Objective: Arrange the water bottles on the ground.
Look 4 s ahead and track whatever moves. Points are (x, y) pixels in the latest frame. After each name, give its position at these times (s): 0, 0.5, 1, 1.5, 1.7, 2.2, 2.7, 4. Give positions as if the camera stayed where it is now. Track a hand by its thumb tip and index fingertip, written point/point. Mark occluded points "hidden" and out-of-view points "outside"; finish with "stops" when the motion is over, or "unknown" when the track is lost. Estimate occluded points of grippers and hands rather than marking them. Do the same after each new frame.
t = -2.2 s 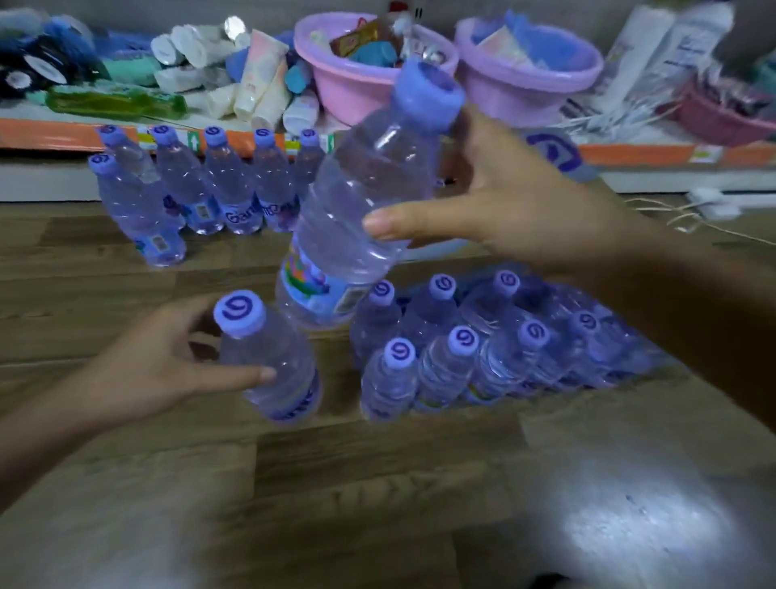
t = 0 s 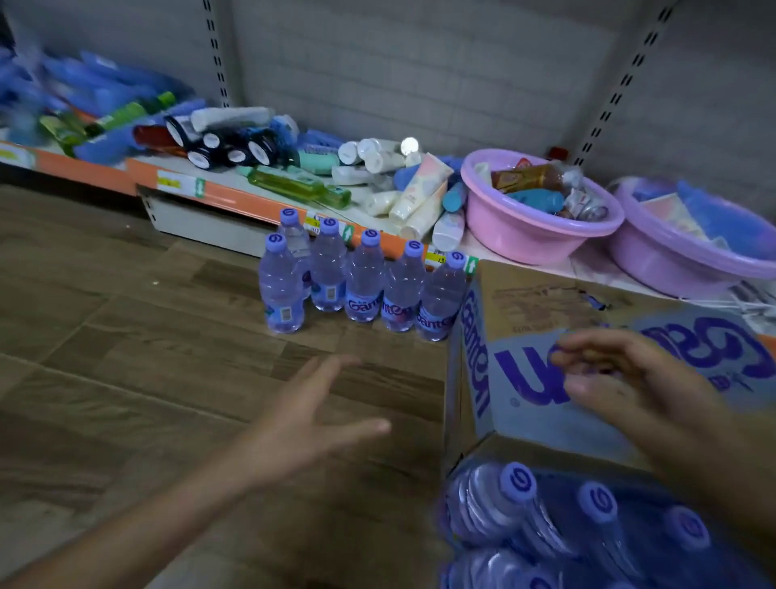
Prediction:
clear water bottle with purple cap: (281, 285) (281, 281) (280, 280) (269, 385) (247, 475) outside outside outside
clear water bottle with purple cap: (443, 298) (443, 296) (424, 318) (371, 418) (398, 415) outside outside outside
left hand: (404, 451)/(381, 371) (298, 272)/(292, 250) (298, 280)/(273, 255) (287, 400)/(271, 350) (267, 529)/(253, 439) unknown
right hand: (572, 352)/(561, 341) (437, 281)/(468, 270) (403, 322)/(427, 308) (337, 423)/(362, 409) (375, 421)/(403, 398) outside outside outside

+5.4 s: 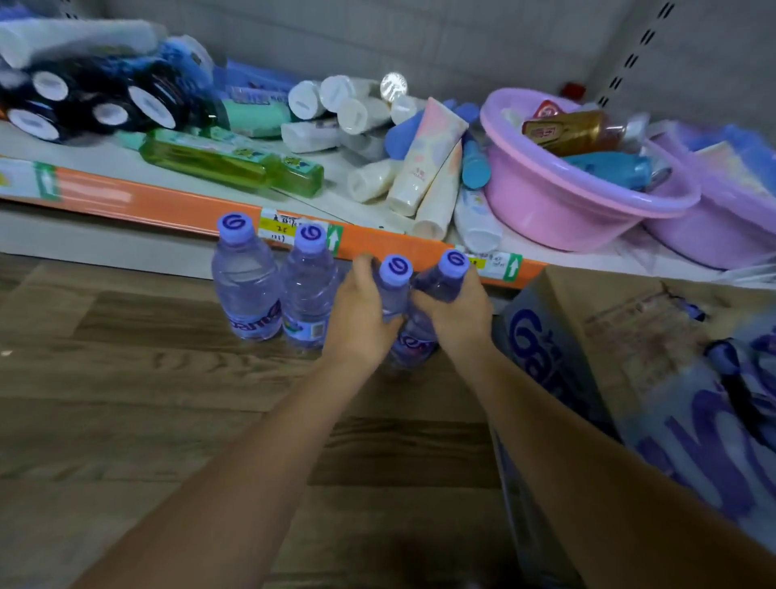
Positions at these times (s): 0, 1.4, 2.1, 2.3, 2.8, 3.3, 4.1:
clear water bottle with purple cap: (388, 298) hidden outside outside outside hidden hidden
clear water bottle with purple cap: (428, 310) hidden outside outside outside stops

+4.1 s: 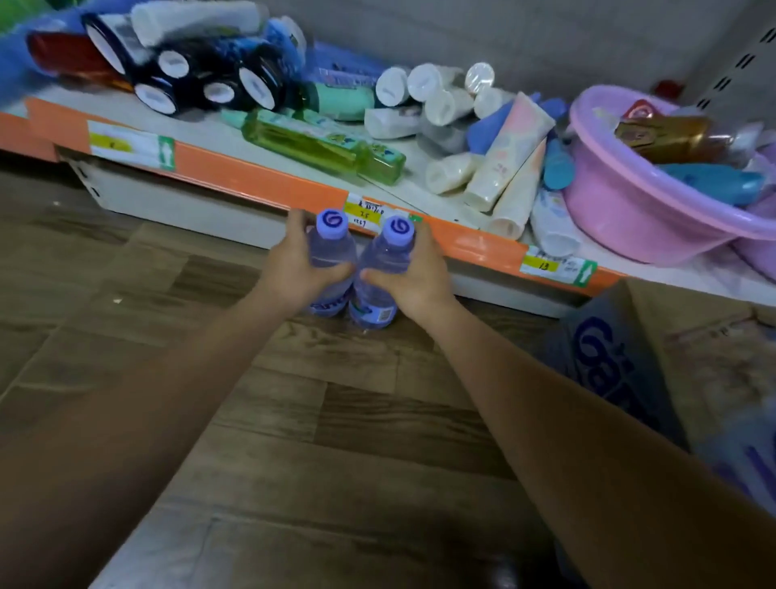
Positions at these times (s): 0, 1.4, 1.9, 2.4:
clear water bottle with purple cap: (330, 262) hidden outside outside
clear water bottle with purple cap: (383, 272) hidden outside outside

